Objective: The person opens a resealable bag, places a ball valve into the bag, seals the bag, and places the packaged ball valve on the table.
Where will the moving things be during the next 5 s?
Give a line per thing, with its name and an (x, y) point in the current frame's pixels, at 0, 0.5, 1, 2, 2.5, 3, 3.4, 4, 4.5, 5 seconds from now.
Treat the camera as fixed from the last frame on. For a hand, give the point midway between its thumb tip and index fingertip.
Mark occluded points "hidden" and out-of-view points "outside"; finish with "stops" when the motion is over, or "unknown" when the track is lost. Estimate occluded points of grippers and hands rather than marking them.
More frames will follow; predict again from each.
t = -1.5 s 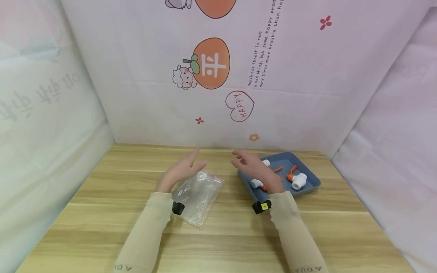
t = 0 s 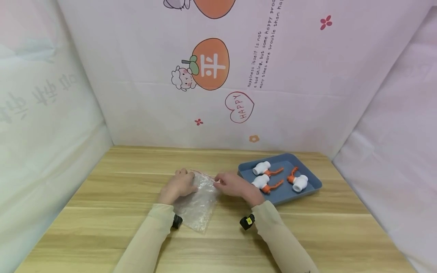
clear resealable plastic bag: (199, 199) (199, 200) (199, 200) (204, 192) (207, 188) (214, 185) (222, 182) (223, 179) (217, 166) (222, 156)
left hand: (200, 183) (198, 189) (204, 185) (214, 176) (215, 172) (221, 164) (232, 162) (227, 164) (217, 150) (232, 163)
right hand: (218, 183) (217, 186) (217, 185) (223, 170) (231, 173) (237, 172) (244, 169) (247, 171) (247, 165) (241, 158)

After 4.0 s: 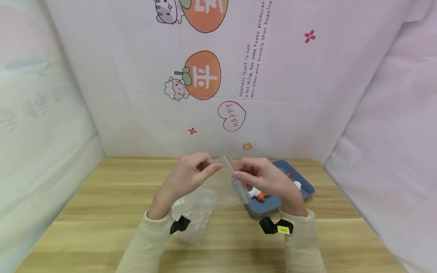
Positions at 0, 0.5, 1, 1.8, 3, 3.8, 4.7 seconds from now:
clear resealable plastic bag: (215, 187) (210, 174) (215, 164) (222, 177) (227, 177) (224, 176) (228, 189)
left hand: (219, 172) (210, 158) (225, 171) (231, 184) (232, 182) (232, 192) (231, 193)
right hand: (239, 178) (240, 172) (234, 166) (230, 177) (234, 177) (238, 182) (239, 187)

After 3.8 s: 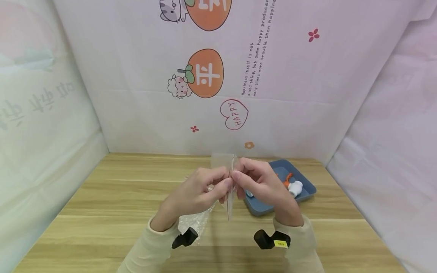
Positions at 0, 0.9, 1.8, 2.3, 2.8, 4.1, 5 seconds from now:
clear resealable plastic bag: (225, 173) (228, 185) (227, 175) (226, 169) (224, 167) (219, 169) (218, 172)
left hand: (232, 189) (232, 190) (230, 182) (228, 179) (226, 177) (220, 175) (216, 177)
right hand: (239, 179) (240, 183) (238, 177) (240, 177) (241, 175) (245, 167) (244, 161)

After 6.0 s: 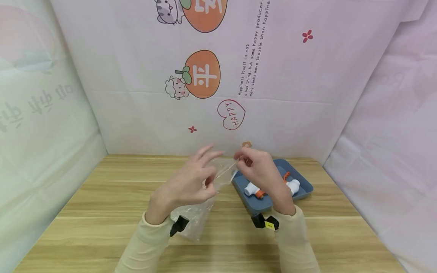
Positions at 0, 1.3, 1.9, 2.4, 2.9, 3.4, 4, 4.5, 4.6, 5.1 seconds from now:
clear resealable plastic bag: (216, 174) (222, 168) (224, 164) (220, 163) (217, 164) (213, 163) stops
left hand: (211, 184) (231, 171) (232, 165) (230, 164) (225, 166) (222, 166) stops
right hand: (242, 160) (246, 150) (247, 146) (244, 148) (241, 150) (245, 158) (245, 172) (250, 178) (250, 178) (252, 181)

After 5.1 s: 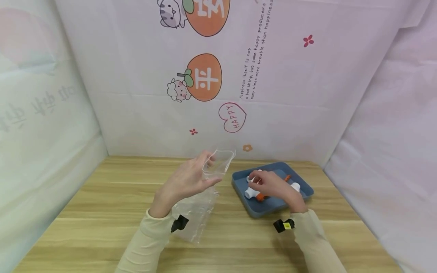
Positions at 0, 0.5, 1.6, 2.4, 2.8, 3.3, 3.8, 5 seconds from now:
clear resealable plastic bag: (214, 166) (213, 165) (217, 167) (217, 167) (216, 167) (215, 167) (216, 168) (219, 174)
white ball valve with orange handle: (254, 194) (252, 192) (251, 192) (251, 191) (251, 187) (256, 175) (260, 169) (270, 163)
right hand: (253, 184) (254, 187) (252, 192) (254, 192) (253, 188) (257, 176) (261, 168) (272, 164)

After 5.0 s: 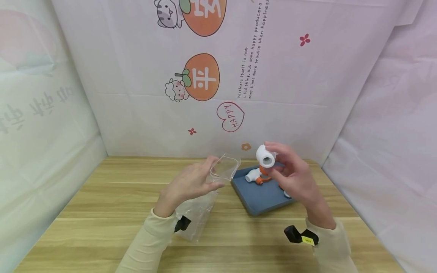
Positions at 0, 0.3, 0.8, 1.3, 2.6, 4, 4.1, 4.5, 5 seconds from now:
clear resealable plastic bag: (218, 173) (219, 176) (221, 180) (222, 185) (219, 191) (217, 206) (217, 207) (222, 210) (224, 212)
white ball valve with orange handle: (266, 160) (264, 163) (262, 168) (253, 171) (246, 168) (238, 178) (238, 178) (237, 180) (234, 181)
left hand: (226, 175) (228, 177) (232, 179) (235, 183) (233, 183) (243, 182) stops
right hand: (270, 162) (269, 164) (270, 166) (260, 169) (255, 164) (243, 176) (244, 176) (246, 177) (248, 176)

